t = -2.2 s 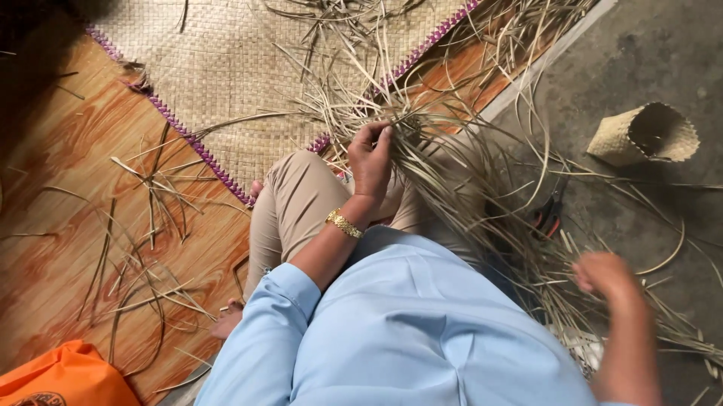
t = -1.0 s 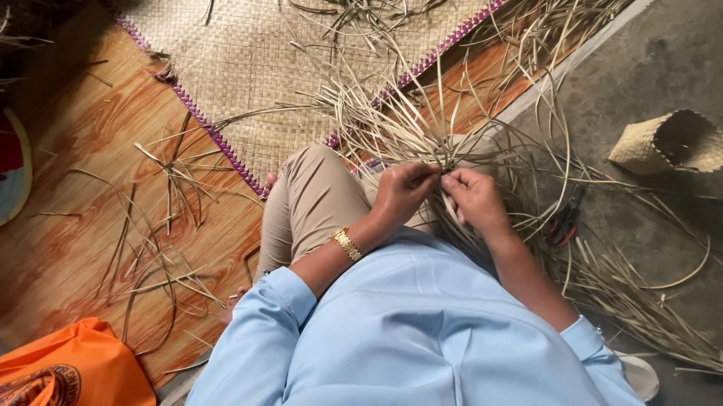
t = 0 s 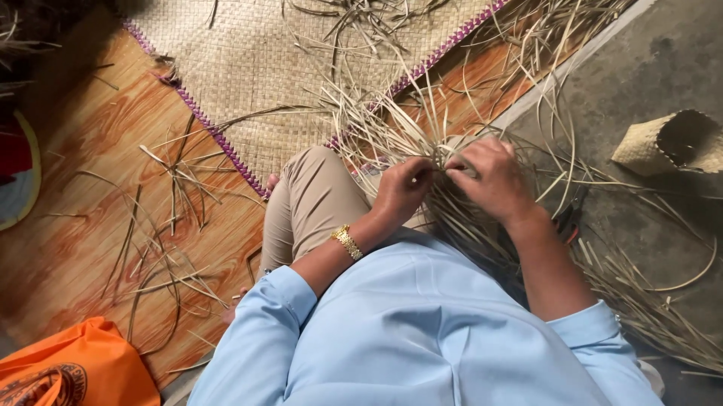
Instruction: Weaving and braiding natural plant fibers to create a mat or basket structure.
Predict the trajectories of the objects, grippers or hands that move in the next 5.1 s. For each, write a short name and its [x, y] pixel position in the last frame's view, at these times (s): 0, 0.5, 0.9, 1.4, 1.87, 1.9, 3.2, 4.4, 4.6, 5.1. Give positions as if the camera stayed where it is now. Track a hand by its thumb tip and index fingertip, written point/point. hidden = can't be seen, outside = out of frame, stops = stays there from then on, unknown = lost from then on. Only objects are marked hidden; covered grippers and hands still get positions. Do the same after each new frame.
right hand: [449, 173]/[452, 167] [470, 150]/[469, 148] [446, 192]/[449, 188] [450, 187]/[459, 186] [451, 186]/[451, 183] [454, 177]/[453, 175] [452, 186]/[452, 178] [436, 198]/[442, 193] [434, 205]/[439, 198] [444, 194]/[448, 192]

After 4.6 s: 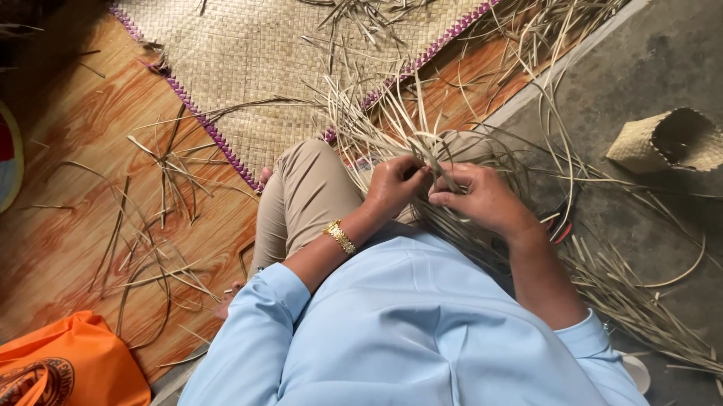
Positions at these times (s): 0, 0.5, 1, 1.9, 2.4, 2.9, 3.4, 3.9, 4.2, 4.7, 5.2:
partly woven bundle of plant fibers: [430, 165] [431, 170] [440, 168] [426, 173] [423, 176] [418, 196] [421, 188] [431, 183] [429, 180] [427, 197] [427, 197]
left hand: [431, 170]/[426, 170] [428, 169]/[422, 165] [437, 186]/[432, 172] [427, 180]/[420, 172] [424, 179]/[418, 178] [403, 113]/[395, 93] [363, 135]/[353, 137] [429, 186]/[419, 175] [432, 174]/[411, 179] [353, 151]/[354, 144] [269, 203]/[274, 209]
right hand: [432, 202]/[437, 195] [441, 190]/[446, 188] [460, 165]/[461, 163] [435, 200]/[440, 199] [429, 226]/[435, 193] [425, 227]/[438, 234] [429, 227]/[442, 227] [437, 230]/[445, 221] [462, 234]/[462, 233] [518, 316]/[521, 324] [506, 285]/[508, 282]

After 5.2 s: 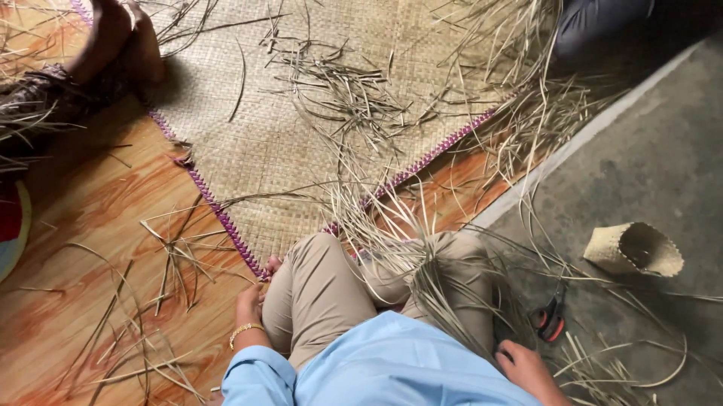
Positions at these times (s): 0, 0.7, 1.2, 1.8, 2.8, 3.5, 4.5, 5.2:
partly woven bundle of plant fibers: [425, 265] [425, 265] [425, 265] [425, 265] [425, 265] [425, 265] [461, 274] [428, 271]
woven mat with purple trim: [299, 107] [290, 112] [295, 104] [309, 110] [306, 105] [310, 117] [333, 136] [333, 136]
left hand: [261, 283]/[264, 289] [245, 269]/[247, 268] [209, 241]/[212, 246] [209, 222]/[209, 211] [180, 231]/[176, 220] [197, 249]/[188, 241] [452, 281]/[446, 272] [444, 272]/[436, 271]
right hand: [499, 358]/[500, 355] [498, 355]/[498, 353] [493, 349]/[493, 344] [474, 349]/[470, 344] [482, 358]/[478, 343] [488, 366]/[489, 366] [491, 316]/[483, 300] [496, 275]/[499, 252]

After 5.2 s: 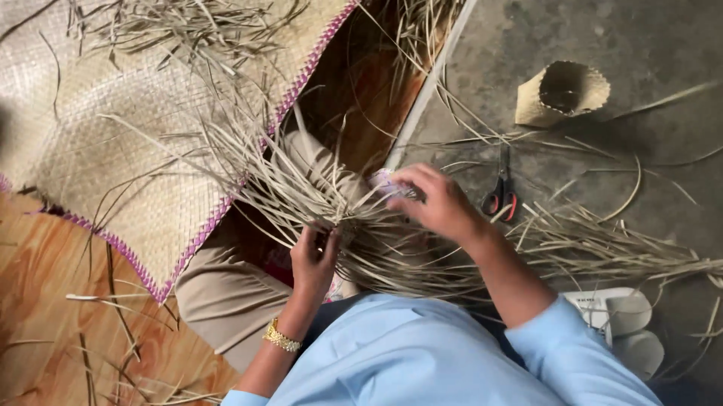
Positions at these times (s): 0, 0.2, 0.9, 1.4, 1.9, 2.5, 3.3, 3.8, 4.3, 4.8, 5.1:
partly woven bundle of plant fibers: [342, 224] [341, 221] [345, 222] [362, 216] [362, 216] [362, 216] [350, 213] [353, 212] [360, 208] [355, 216] [362, 213]
short loose fiber strand: hidden hidden [421, 136] [368, 201] [152, 185] [165, 205] stops
left hand: [339, 229]/[332, 231] [334, 228]/[332, 233] [341, 229]/[337, 235] [349, 225]/[376, 208] [153, 183]/[159, 174] [170, 205]/[137, 206] [314, 234]/[316, 226] [306, 242]/[305, 246] [293, 238]/[291, 232] [309, 253]/[311, 250] [198, 240]/[206, 262]
right hand: [383, 216]/[384, 187] [353, 184]/[354, 172] [412, 153]/[417, 149] [346, 240]/[350, 237] [339, 298]/[335, 291] [363, 259]/[349, 254] [320, 224]/[308, 217] [337, 213]/[332, 214] [396, 189]/[386, 181] [338, 252]/[333, 249] [380, 225]/[371, 217]

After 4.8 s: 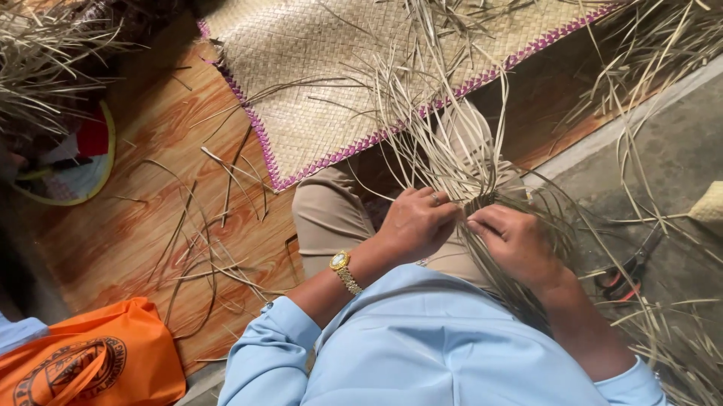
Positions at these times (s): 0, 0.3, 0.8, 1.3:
left hand: [452, 213]/[455, 212] [346, 149]/[342, 171] [431, 183]/[453, 168] [373, 153]/[375, 159]
right hand: [475, 228]/[472, 222] [529, 225]/[525, 213] [494, 208]/[490, 206] [705, 195]/[695, 204]

